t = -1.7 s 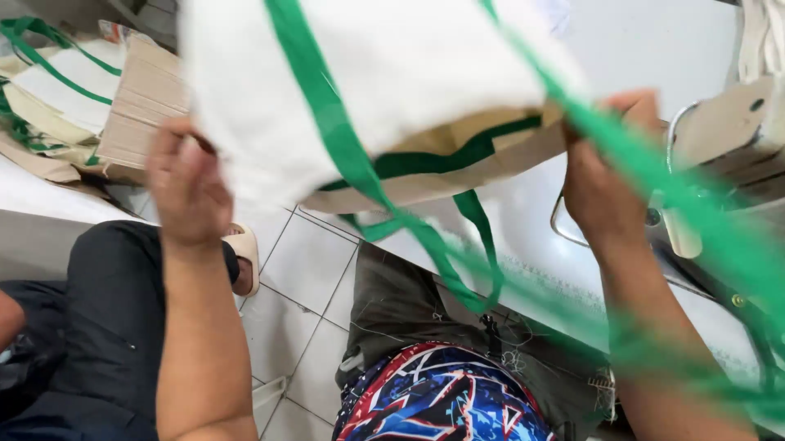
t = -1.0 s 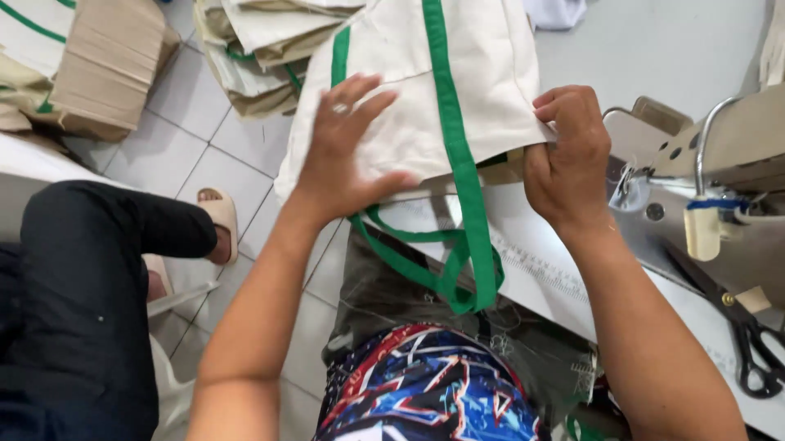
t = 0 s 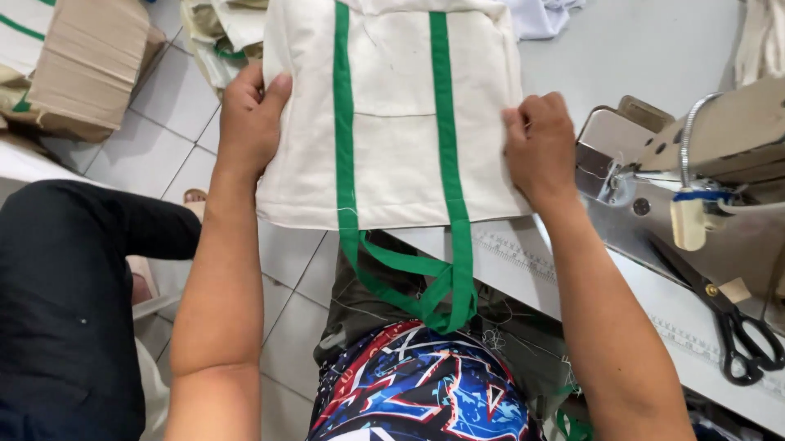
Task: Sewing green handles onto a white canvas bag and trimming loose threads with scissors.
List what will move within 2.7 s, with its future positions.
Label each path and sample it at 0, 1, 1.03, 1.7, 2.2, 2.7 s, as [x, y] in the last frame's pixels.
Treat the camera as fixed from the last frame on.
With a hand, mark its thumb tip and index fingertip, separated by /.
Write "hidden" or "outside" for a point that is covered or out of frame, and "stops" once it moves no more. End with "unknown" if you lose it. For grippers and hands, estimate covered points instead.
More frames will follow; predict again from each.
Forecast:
white canvas tote bag with green handles: [392, 116] [434, 128] [438, 127] [441, 160] [451, 174] [461, 183]
left hand: [290, 75]/[294, 75] [365, 213]/[380, 175] [367, 223]/[383, 182] [362, 169]/[370, 161] [348, 183]/[345, 188] [378, 183]/[398, 180]
right hand: [515, 111]/[527, 128] [512, 185]/[501, 170] [521, 191]/[506, 171] [506, 198]/[498, 191] [511, 212]/[494, 202] [522, 207]/[513, 209]

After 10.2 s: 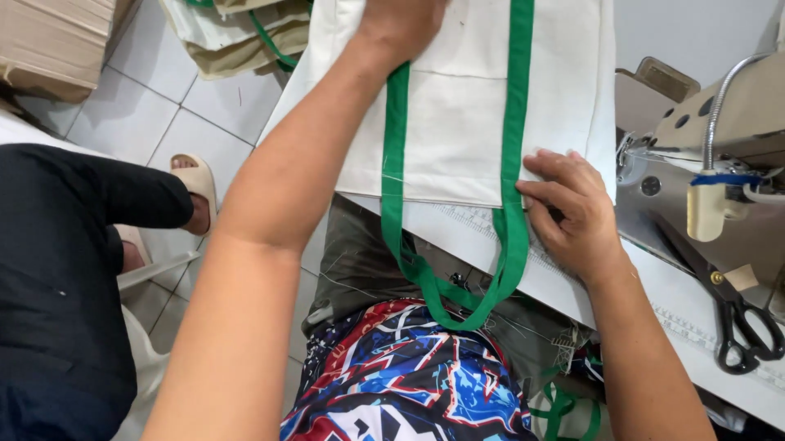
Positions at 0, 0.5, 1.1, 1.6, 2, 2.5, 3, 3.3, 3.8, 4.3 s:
white canvas tote bag with green handles: [460, 86] [452, 119] stops
black tailor's scissors: [721, 287] [721, 287] [721, 287] hidden hidden hidden hidden hidden [413, 169] [548, 247]

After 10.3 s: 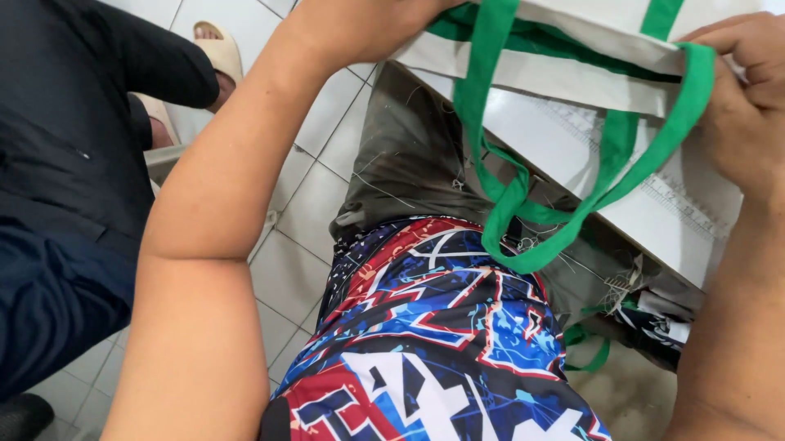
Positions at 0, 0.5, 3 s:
white canvas tote bag with green handles: [583, 37] [576, 18] [594, 19]
right hand: [697, 52]/[682, 57] [676, 78]/[673, 65] [673, 84]/[677, 79]

